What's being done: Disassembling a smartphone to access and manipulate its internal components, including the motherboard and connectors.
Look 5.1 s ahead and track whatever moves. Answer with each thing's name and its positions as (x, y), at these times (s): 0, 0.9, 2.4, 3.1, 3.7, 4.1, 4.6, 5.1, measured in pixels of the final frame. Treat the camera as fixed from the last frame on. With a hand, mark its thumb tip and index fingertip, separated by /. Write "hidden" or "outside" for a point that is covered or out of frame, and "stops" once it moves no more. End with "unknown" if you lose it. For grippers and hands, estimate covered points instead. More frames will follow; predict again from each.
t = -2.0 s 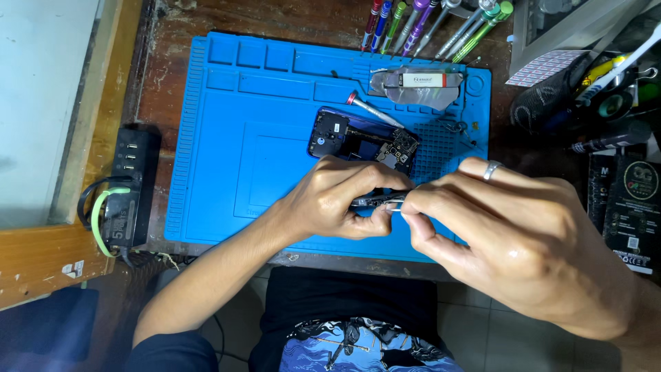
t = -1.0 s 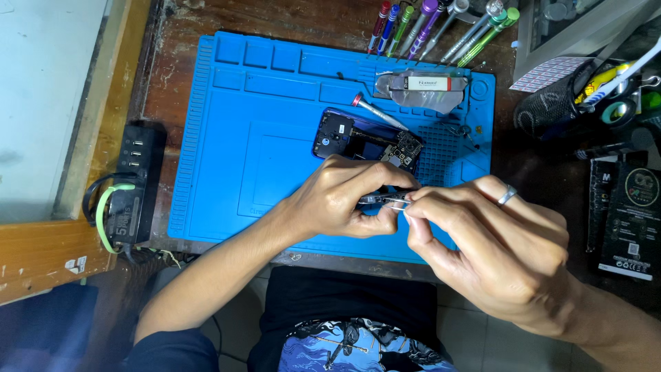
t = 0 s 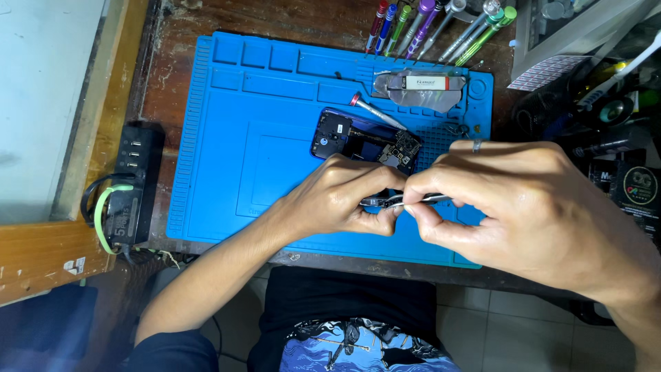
opened smartphone body with battery: (378, 203) (372, 167) (373, 176) (374, 177) (373, 175) (375, 180) (375, 179) (381, 171)
curved metal tweezers: (426, 199) (413, 159) (425, 158) (427, 157) (415, 169) (422, 170) (430, 156) (434, 141)
left hand: (398, 201)/(405, 188) (394, 175)/(398, 159) (397, 183)/(399, 168) (399, 184)/(400, 167) (395, 181)/(397, 164) (401, 190)/(400, 172) (402, 194)/(380, 152) (402, 179)/(376, 158)
right hand: (413, 199)/(421, 207) (405, 157)/(416, 168) (410, 171)/(412, 177) (407, 175)/(407, 176) (408, 166)/(412, 172) (415, 174)/(407, 177) (411, 169)/(409, 174) (414, 144)/(416, 159)

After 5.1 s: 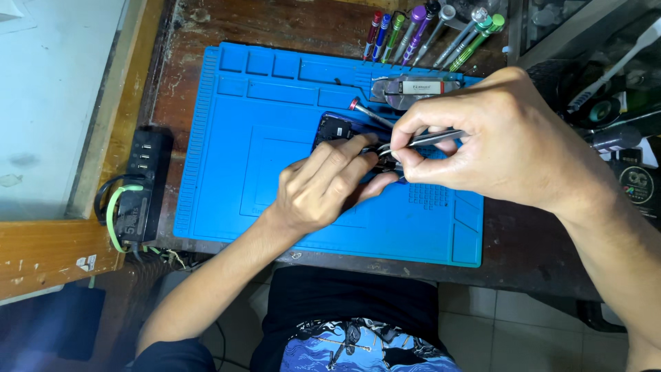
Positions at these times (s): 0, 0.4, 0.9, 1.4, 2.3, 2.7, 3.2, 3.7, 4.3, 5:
opened smartphone body with battery: (377, 168) (368, 172) (353, 181) (344, 181) (342, 184) (342, 184) (348, 183) stops
curved metal tweezers: (426, 138) (415, 147) (390, 155) (362, 161) (351, 163) (362, 164) (387, 155) (386, 153) (387, 173) (374, 169)
left hand: (397, 177)/(372, 156) (385, 183)/(359, 156) (348, 169)/(336, 160) (336, 166)/(327, 153) (336, 165)/(324, 159) (334, 170)/(328, 159) (339, 167)/(335, 159) stops
right hand: (407, 142)/(409, 155) (392, 149)/(393, 157) (378, 152)/(382, 166) (380, 151)/(380, 169) (367, 161)/(379, 179) (377, 158)/(382, 169) (384, 165)/(381, 177) (377, 162)/(379, 174) (402, 170)/(400, 178) (391, 160)/(384, 170)

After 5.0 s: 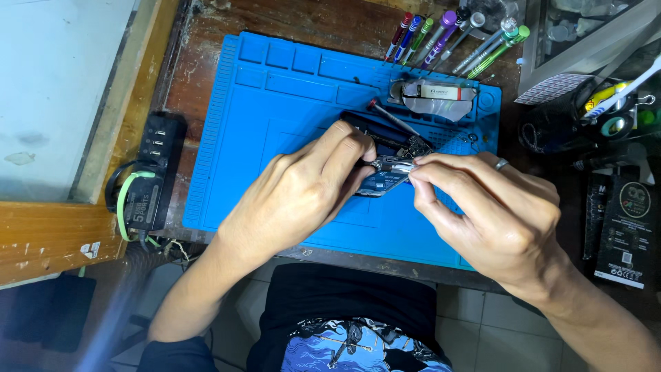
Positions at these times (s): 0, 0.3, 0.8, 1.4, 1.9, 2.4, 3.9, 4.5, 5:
opened smartphone body with battery: (382, 180) (381, 180) (379, 181) (381, 179) (382, 180) (380, 177) (370, 241) (375, 247) (375, 245)
curved metal tweezers: (406, 169) (403, 168) (395, 165) (411, 167) (409, 167) (462, 153) (476, 193) (478, 199) (475, 201)
left hand: (368, 164)/(361, 157) (368, 166)/(363, 159) (368, 164)/(361, 157) (369, 163)/(362, 155) (369, 166)/(361, 159) (368, 160)/(371, 134) (395, 195)/(406, 195) (404, 205)/(417, 203) (404, 205)/(410, 204)
right hand: (425, 161)/(417, 171) (417, 161)/(415, 174) (415, 156)/(420, 173) (436, 158)/(430, 174) (428, 167)/(426, 169) (432, 152)/(432, 154) (450, 192)/(455, 199) (460, 198)/(462, 206) (458, 198)/(458, 208)

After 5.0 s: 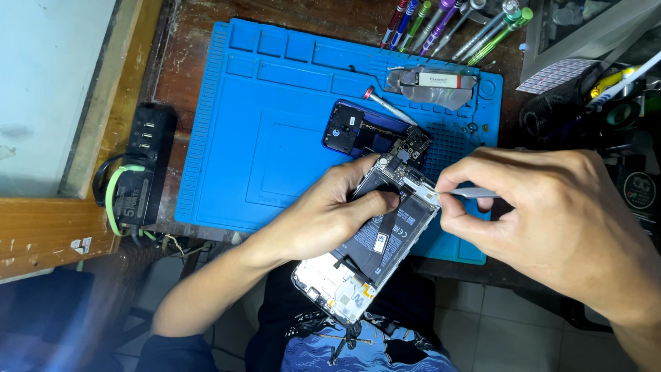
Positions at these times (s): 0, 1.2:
curved metal tweezers: (471, 192) (451, 195)
right hand: (453, 189)/(453, 199) (436, 197)/(434, 194)

